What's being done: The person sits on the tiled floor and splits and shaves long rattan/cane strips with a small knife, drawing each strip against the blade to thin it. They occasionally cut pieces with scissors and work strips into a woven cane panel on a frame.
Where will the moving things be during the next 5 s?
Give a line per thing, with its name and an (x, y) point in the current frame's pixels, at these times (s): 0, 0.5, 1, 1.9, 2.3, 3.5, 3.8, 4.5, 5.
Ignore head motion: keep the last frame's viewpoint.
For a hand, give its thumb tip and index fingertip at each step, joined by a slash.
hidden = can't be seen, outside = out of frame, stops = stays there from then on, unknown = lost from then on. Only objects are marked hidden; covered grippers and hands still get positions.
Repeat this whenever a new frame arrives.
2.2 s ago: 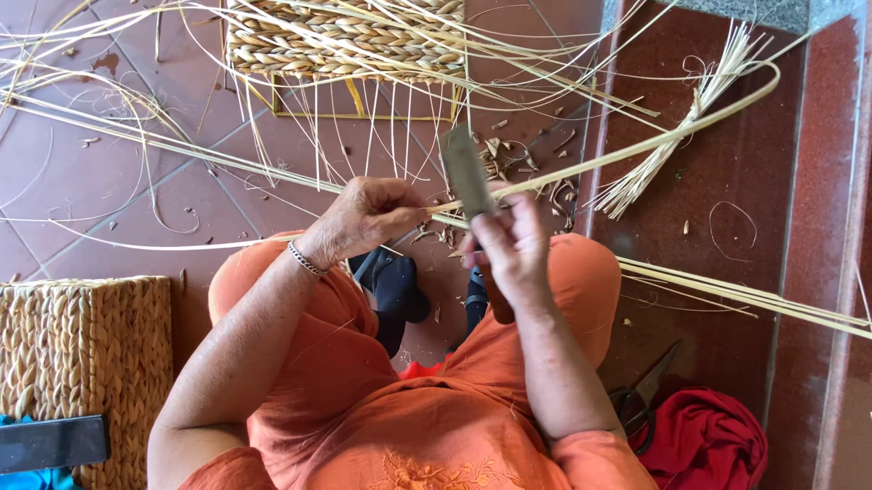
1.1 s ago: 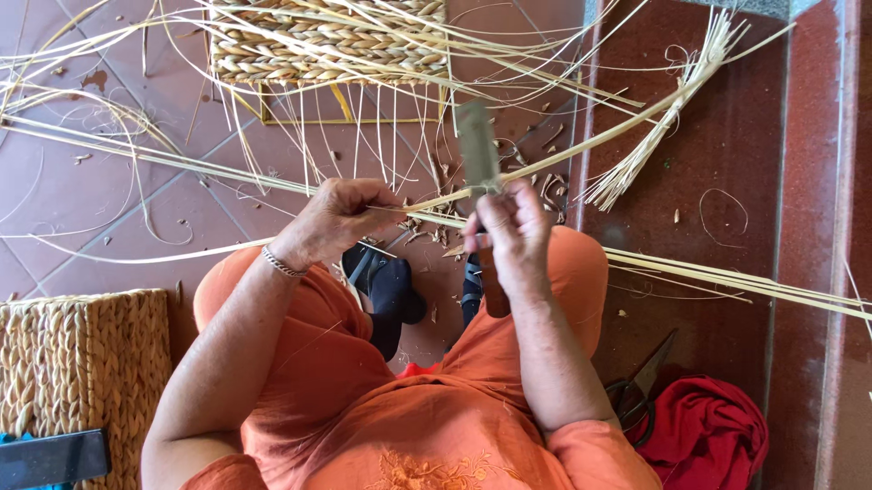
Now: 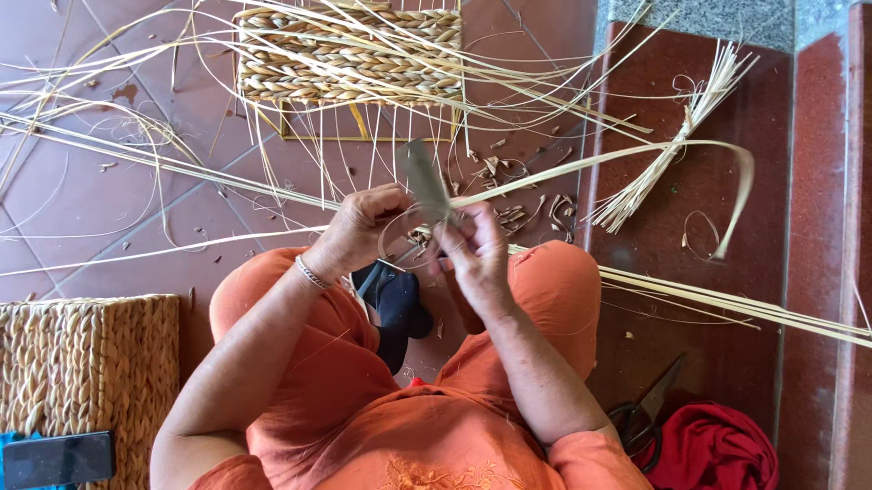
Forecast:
wooden-handled knife: (440, 222) (501, 200) (532, 199) (494, 207) (485, 210) (449, 213) (438, 215) (465, 215) (406, 229)
long pale rattan strip: (461, 201) (415, 210) (382, 211) (371, 223) (362, 225) (299, 215) (279, 216) (206, 213) (226, 229)
left hand: (421, 222)/(418, 220) (367, 226)/(373, 226) (328, 219)/(330, 218) (353, 233)/(361, 228) (343, 236)/(355, 219) (391, 238)/(398, 225) (395, 235)/(399, 232) (387, 220)/(382, 195) (422, 240)/(375, 197)
right hand: (442, 228)/(446, 212) (501, 203)/(504, 193) (534, 202)/(542, 185) (496, 209)/(495, 202) (487, 215)/(488, 206) (451, 221)/(454, 209) (441, 222)/(440, 215) (458, 215)/(486, 174) (413, 253)/(443, 191)

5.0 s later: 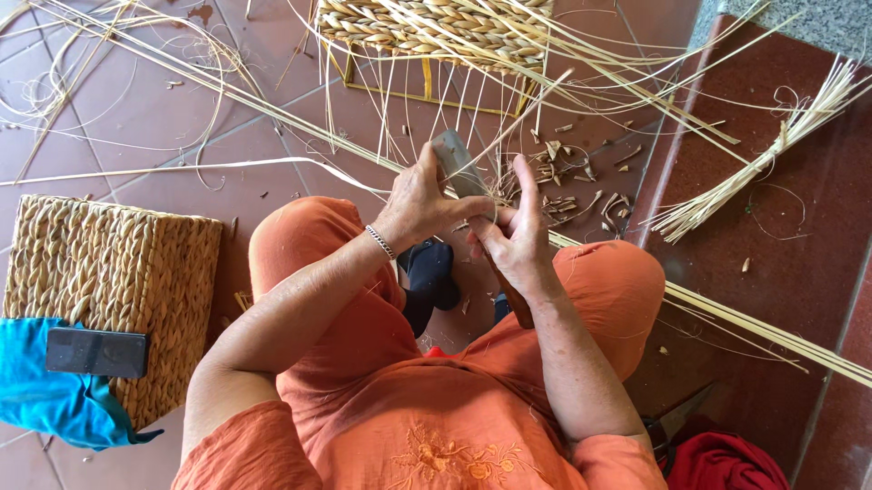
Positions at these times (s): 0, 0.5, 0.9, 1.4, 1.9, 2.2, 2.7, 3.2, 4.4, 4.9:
wooden-handled knife: (473, 193) (458, 259) (494, 243) (537, 235) (499, 223) (494, 209) (497, 193) (496, 191) (495, 198) (503, 199)
long pale rattan strip: (293, 159) (270, 121) (230, 132) (230, 134) (210, 122) (232, 117) (238, 105) (239, 105) (254, 111) (259, 114)
left hand: (486, 208)/(444, 155) (416, 137)/(396, 108) (381, 123)/(383, 131) (424, 173)/(418, 177) (466, 189)/(471, 183) (466, 188)/(471, 184) (463, 172)/(464, 176) (464, 173)/(465, 176) (469, 182)/(464, 187) (478, 182)/(467, 183)
right hand: (476, 219)/(519, 161) (452, 288)/(469, 202) (488, 260)/(496, 214) (565, 227)/(528, 212) (530, 209)/(476, 186) (518, 200)/(473, 173) (525, 186)/(470, 170) (522, 189)/(471, 165) (520, 197)/(472, 172) (527, 206)/(481, 175)

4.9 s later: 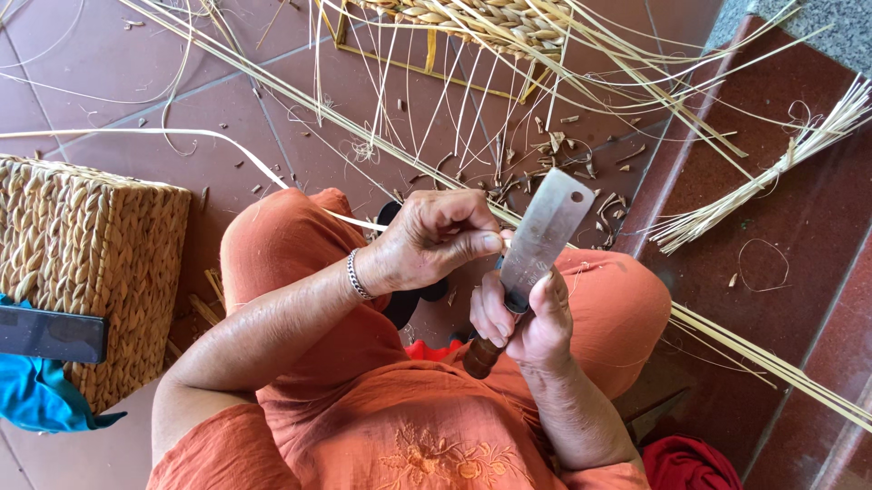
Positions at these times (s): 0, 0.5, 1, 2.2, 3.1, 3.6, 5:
wooden-handled knife: (526, 269) (526, 264) (518, 266) (528, 276) (529, 283) (515, 278) (583, 277)
long pale rattan strip: (248, 152) (247, 148) (243, 152) (257, 165) (252, 181) (239, 184) (274, 225)
left hand: (498, 245)/(485, 242) (501, 246)/(481, 238) (495, 251)/(489, 240) (498, 262)/(475, 257) (500, 264)/(474, 257) (496, 260)/(474, 257) (438, 243)/(475, 231)
right hand: (553, 282)/(503, 236) (557, 279)/(506, 236) (552, 273)/(500, 253) (561, 268)/(503, 272) (563, 265)/(500, 277) (546, 264)/(489, 274) (626, 262)/(560, 253)

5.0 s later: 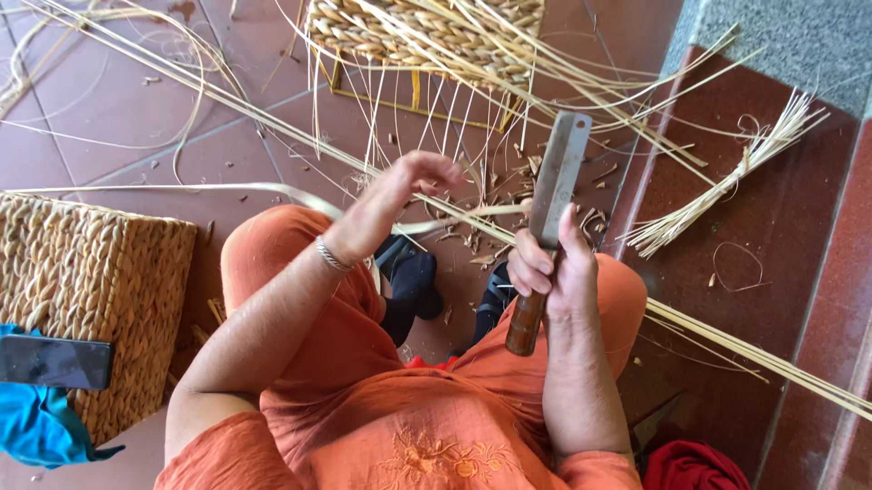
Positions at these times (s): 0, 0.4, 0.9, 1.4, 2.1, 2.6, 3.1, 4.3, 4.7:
wooden-handled knife: (546, 226) (606, 279) outside outside (631, 189) (636, 283) (529, 271) (569, 189) (584, 194)
long pale rattan strip: (279, 189) (250, 242) outside (269, 471) (336, 211) (329, 209) (350, 228) (451, 180) (445, 169)
left hand: (415, 185)/(448, 182) (450, 280)/(464, 266) outside outside (471, 268)/(471, 263) (474, 238)/(441, 234) (482, 255)/(459, 244) (446, 180)/(417, 176) (443, 167)/(433, 162)
right hand: (580, 208)/(525, 207) (649, 276)/(575, 271) outside outside (672, 170)/(621, 166) (661, 301)/(578, 226) (555, 269)/(512, 254) (589, 155)/(559, 156) (612, 165)/(567, 157)

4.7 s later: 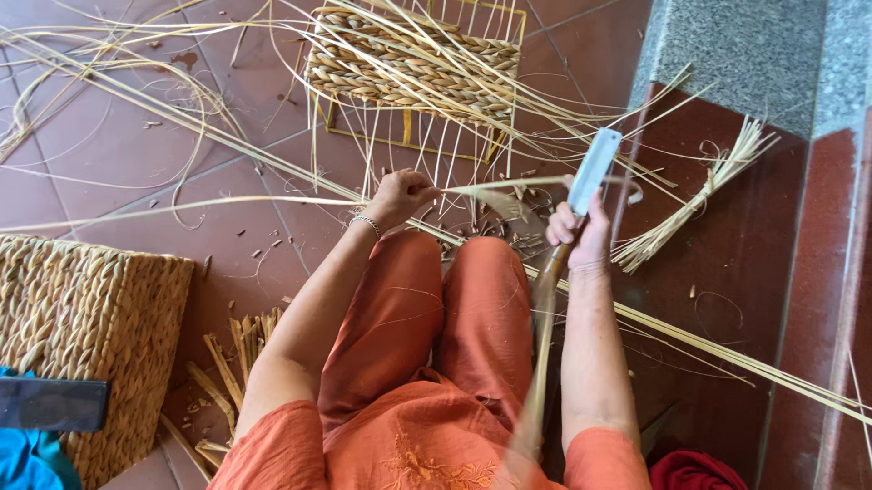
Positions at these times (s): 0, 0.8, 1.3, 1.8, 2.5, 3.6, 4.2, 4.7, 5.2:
wooden-handled knife: (578, 208) (544, 284) (581, 285) (622, 287) (602, 223) (484, 205) (505, 195) (517, 198) (501, 200)
long pale rattan strip: (450, 191) (525, 274) (392, 303) (492, 304) (469, 227) (461, 181) (452, 181) (429, 178) (455, 165)
left hand: (448, 189)/(438, 185) (504, 276)/(491, 266) (435, 472)/(444, 433) (442, 303)/(423, 300) (455, 235)/(425, 228) (456, 187)/(423, 195) (440, 183)/(417, 189) (422, 175)/(396, 174) (429, 165)/(413, 167)
right hand: (601, 181)/(560, 176) (566, 291)/(513, 273) outside (659, 298)/(588, 268) (634, 202)/(593, 193) (501, 182)/(462, 189) (518, 169)/(490, 170) (527, 163)/(501, 170) (519, 169)/(478, 168)

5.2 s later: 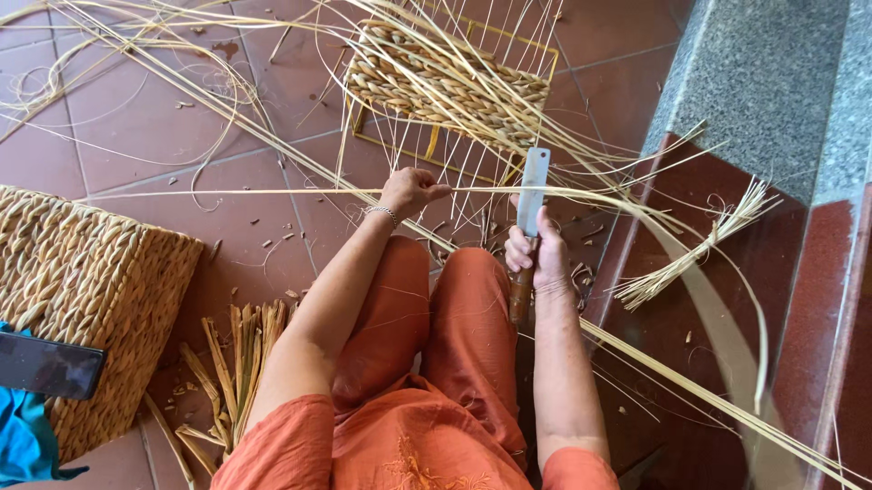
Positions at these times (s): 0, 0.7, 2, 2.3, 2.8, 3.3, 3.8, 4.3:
wooden-handled knife: (527, 229) (527, 267) (643, 281) (616, 264) (607, 253) (605, 254) (476, 219) (488, 197)
long pale rattan strip: (488, 189) (514, 244) (506, 255) (492, 241) (459, 221) (474, 205) (475, 198) (444, 175)
left hand: (463, 186)/(445, 186) (497, 248)/(487, 240) (453, 240)/(434, 236) (458, 233)/(444, 227) (439, 220)/(425, 220) (458, 204)/(446, 205) (462, 196)/(436, 192) (440, 179)/(435, 177)
right hand: (549, 202)/(508, 195) (547, 262)/(503, 245) (675, 284)/(629, 252) (648, 254)/(607, 236) (631, 234)/(601, 227) (627, 248)/(573, 218) (490, 202)/(465, 206) (500, 164)/(469, 169)

